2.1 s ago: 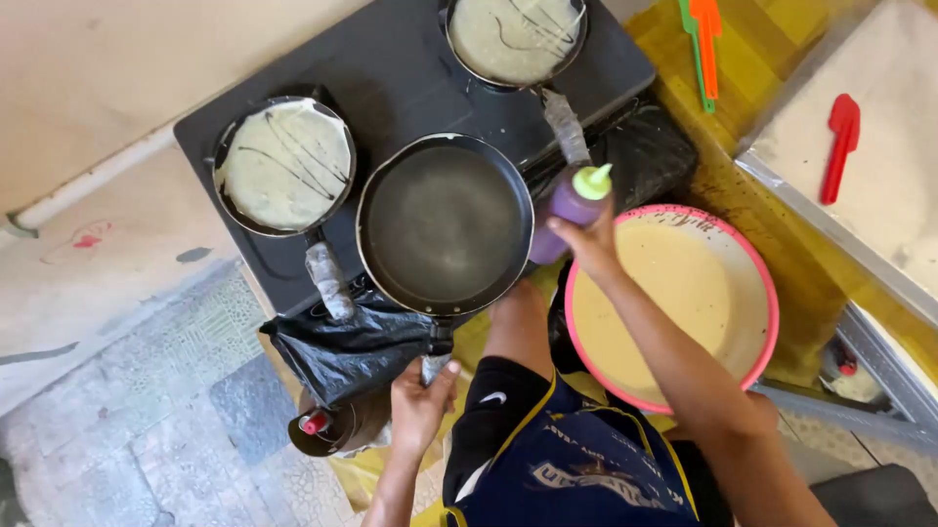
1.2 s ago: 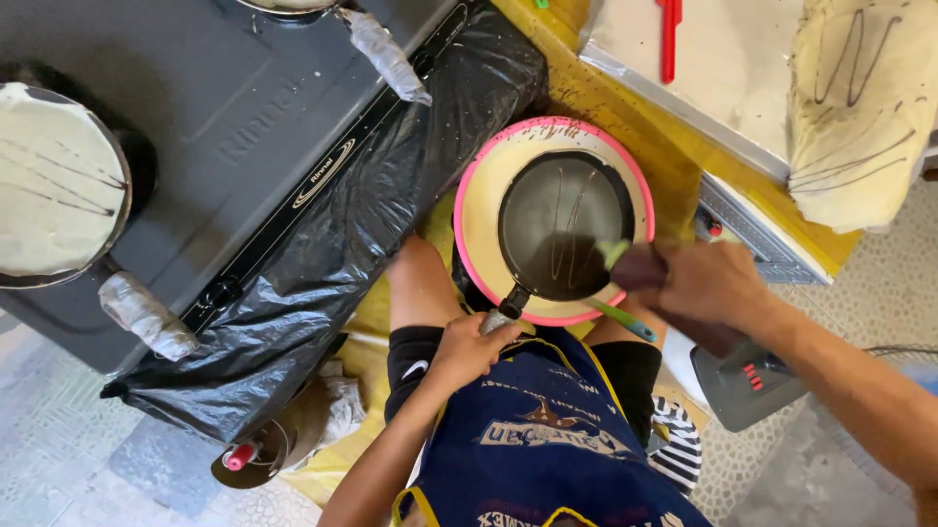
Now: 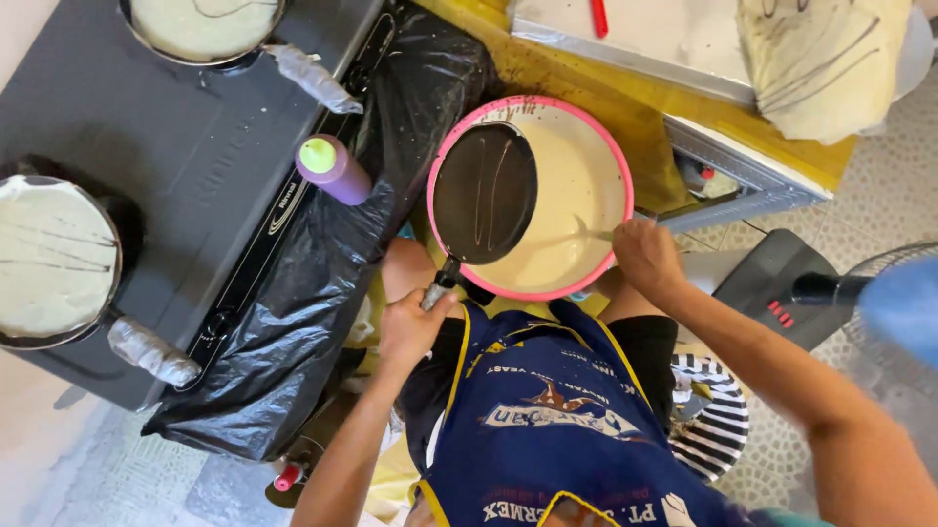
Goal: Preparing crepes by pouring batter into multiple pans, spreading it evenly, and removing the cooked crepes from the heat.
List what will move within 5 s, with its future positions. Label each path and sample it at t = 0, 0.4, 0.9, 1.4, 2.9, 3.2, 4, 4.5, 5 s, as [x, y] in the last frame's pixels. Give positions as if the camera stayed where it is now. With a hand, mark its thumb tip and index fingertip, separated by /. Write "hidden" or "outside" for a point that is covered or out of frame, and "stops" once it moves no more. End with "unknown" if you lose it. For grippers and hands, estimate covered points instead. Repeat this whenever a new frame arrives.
black frying pan with wrapped handle: [484, 195] [494, 179] [496, 159] [476, 151] [589, 183] [593, 185] [504, 176] [550, 214] [526, 192]
ladle with green handle: [604, 236] [650, 217] [586, 181] [573, 137] [633, 158] [604, 169] [627, 207] [589, 277] [598, 285]
left hand: [456, 297]/[431, 309] [450, 258]/[418, 262] [466, 235]/[461, 262] [475, 260]/[483, 276] [548, 300]/[541, 313] [542, 301]/[533, 313] [460, 290]/[433, 287] [457, 290]/[460, 285] [480, 283]/[469, 281]
right hand: [629, 244]/[626, 239] [731, 242]/[717, 213] [688, 227]/[668, 198] [670, 195]/[665, 167] [726, 233]/[714, 195] [697, 239]/[686, 205] [676, 275]/[688, 252] [629, 307]/[618, 293] unknown

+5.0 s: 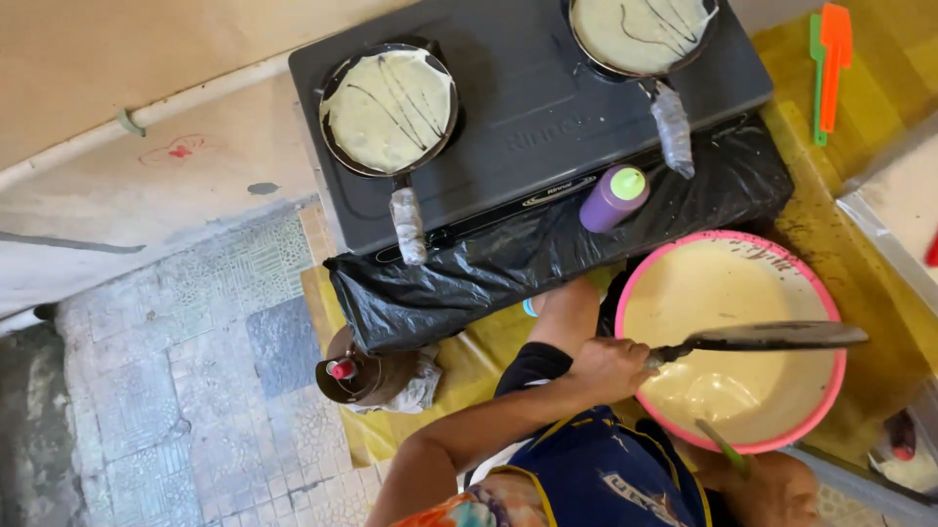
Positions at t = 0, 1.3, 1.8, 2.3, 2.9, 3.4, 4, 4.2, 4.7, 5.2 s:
black frying pan with wrapped handle: [771, 337] [384, 117] stops
black frying pan with wrapped handle: [388, 111] [877, 289] outside outside [535, 172] [538, 228] [782, 395] [787, 390] [600, 201] [595, 231]
purple squeeze bottle with green cap: [613, 201] [613, 201] [613, 201] [613, 201] [613, 201] [672, 253] [854, 502] [890, 483] [767, 284] [678, 246]
ladle with green handle: [718, 439] [718, 439] [718, 439] [718, 439] [718, 439] [718, 439] [718, 439] [718, 439] [718, 439] [767, 437]
left hand: [651, 369]/[641, 359] [372, 205]/[390, 211] unknown

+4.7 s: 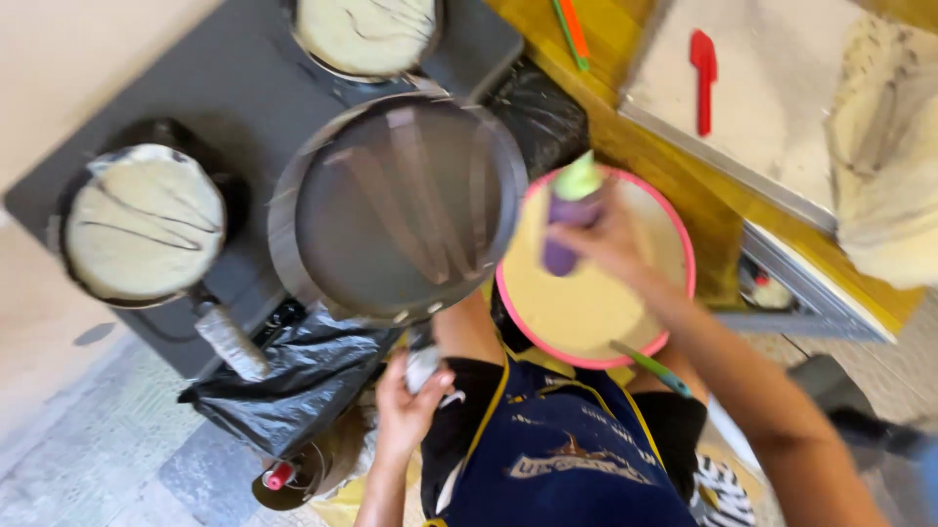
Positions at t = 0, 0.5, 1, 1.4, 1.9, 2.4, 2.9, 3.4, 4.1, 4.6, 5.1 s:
black frying pan with wrapped handle: [399, 209] [412, 239] [589, 270] [587, 248] [576, 219] [577, 210] [646, 284] [679, 278] [696, 275] [653, 274] [676, 294]
purple squeeze bottle with green cap: [572, 217] [492, 216] [418, 216] stops
ladle with green handle: [648, 367] [665, 340] [683, 312] [720, 321] [697, 259] [705, 262] [705, 290] [796, 290] [795, 283] [752, 283] [668, 346]
left hand: [452, 374]/[437, 361] [461, 403]/[441, 388] [517, 344]/[501, 349] [514, 310]/[489, 302] [527, 285]/[516, 300] [554, 326]/[554, 328] [584, 307]/[570, 326] [588, 373]/[582, 366] [594, 374]/[581, 369] [543, 365]/[537, 363] [528, 327]/[525, 309]
right hand: [547, 230]/[577, 188] [566, 302]/[571, 281] [713, 339]/[709, 338] [780, 368]/[783, 344] [753, 329]/[759, 299] [783, 342]/[781, 312] [751, 357]/[767, 325] [837, 377]/[854, 346] [857, 370]/[865, 338] [814, 375]/[827, 342] [689, 362]/[690, 364]

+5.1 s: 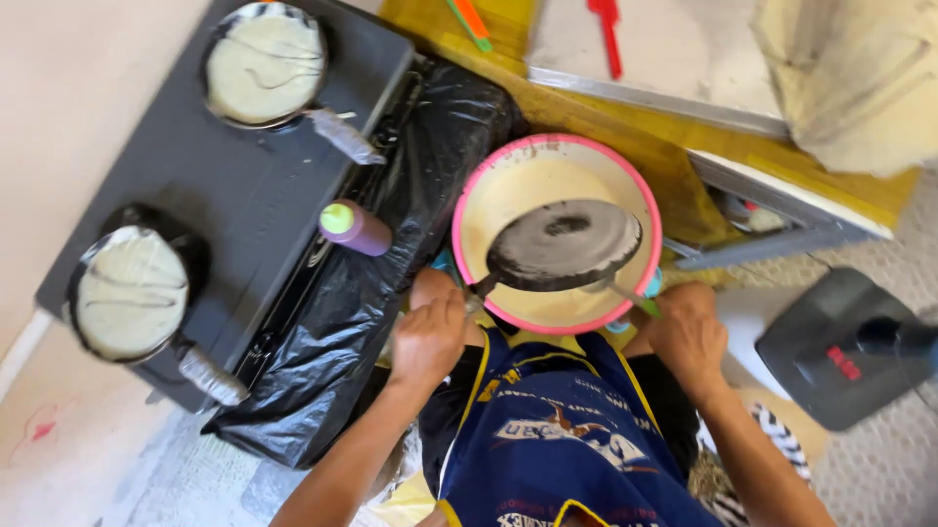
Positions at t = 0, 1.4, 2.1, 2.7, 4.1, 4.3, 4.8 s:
black frying pan with wrapped handle: [564, 246] [287, 66] [273, 75] stops
black frying pan with wrapped handle: [265, 66] outside outside outside outside outside outside
crepe with chocolate lines: [265, 66] outside hidden hidden [828, 48] [837, 23] [841, 24]
left hand: [459, 308]/[456, 292] [362, 141]/[373, 151] [409, 206]/[465, 215] [542, 256]/[548, 256] [814, 4]/outside outside [671, 63]/[635, 78]
right hand: [650, 307]/[660, 309] [500, 92]/[471, 88] [864, 193]/[911, 160] [868, 117]/[915, 65] outside outside [842, 85]/[864, 59]

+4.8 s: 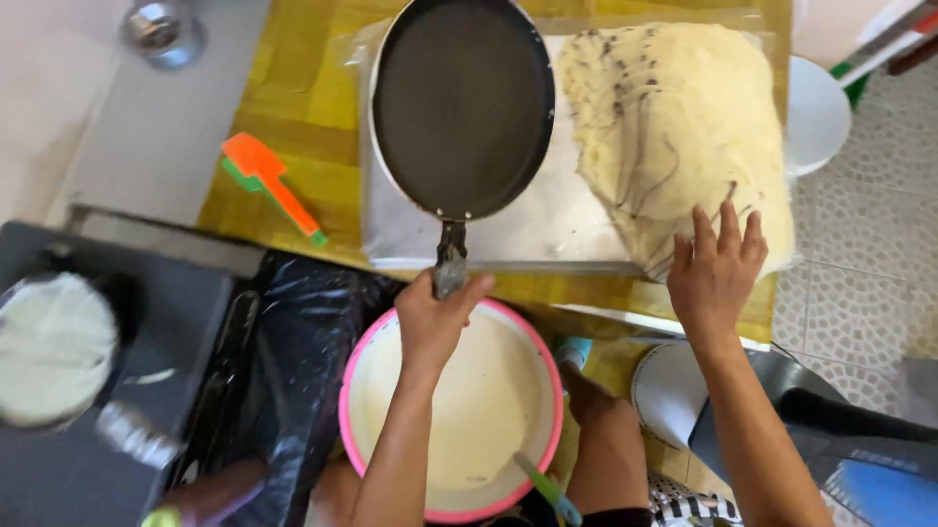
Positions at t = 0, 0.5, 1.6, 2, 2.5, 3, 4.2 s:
black frying pan with wrapped handle: [463, 107] outside [407, 481] outside [218, 520] [391, 444] [355, 425]
purple squeeze bottle with green cap: [208, 498] [208, 498] outside [317, 436] [255, 468] [198, 497] [198, 497]
ladle with green handle: [544, 486] [544, 486] [544, 486] [544, 486] [533, 455] [522, 422] [383, 493]
left hand: [487, 279]/[458, 294] outside outside outside outside outside outside
right hand: [671, 238]/[682, 211] outside/[227, 441] outside/[508, 497] [312, 459]/[324, 393] [409, 461]/[400, 430] [573, 430]/[572, 419] [508, 494]/[477, 474]

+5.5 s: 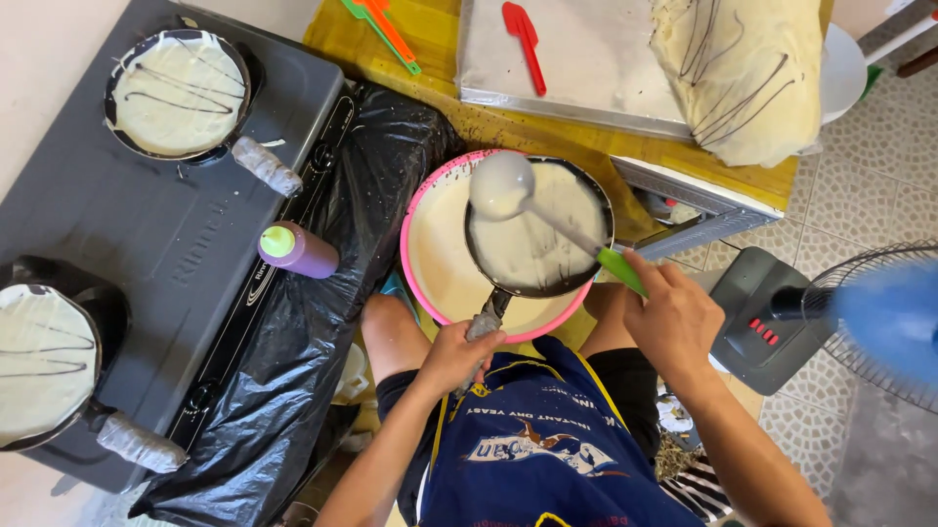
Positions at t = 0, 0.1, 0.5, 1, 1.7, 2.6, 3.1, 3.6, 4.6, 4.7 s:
black frying pan with wrapped handle: [35, 366] [35, 366] [35, 366] [35, 366] [35, 366] [250, 159] [764, 36] [749, 4] [146, 395] [231, 332]
black frying pan with wrapped handle: [538, 228] [539, 227] [482, 220] [522, 242] [487, 240] [60, 342] stops
purple squeeze bottle with green cap: [299, 250] [299, 250] [299, 250] [299, 250] [299, 250] [299, 250] [299, 250] [299, 250] [307, 252] [339, 236]
ladle with green handle: [566, 231] [563, 228] [601, 232] [571, 306] [584, 313] [584, 313] [584, 313] [584, 313] [584, 313] hidden
left hand: [503, 334]/[490, 349] [503, 333]/[490, 352] [445, 316]/[420, 322] [425, 331]/[430, 334] [408, 377]/[392, 366] [133, 402]/[167, 403] unknown
right hand: [634, 286]/[630, 253] [630, 284]/[627, 252] [644, 280]/[647, 255] [573, 319]/[585, 311] [365, 371]/[371, 360] [417, 272]/[379, 272] [725, 181]/[738, 171] [763, 135]/[791, 83] [301, 277]/[315, 215] [334, 248]/[345, 207]

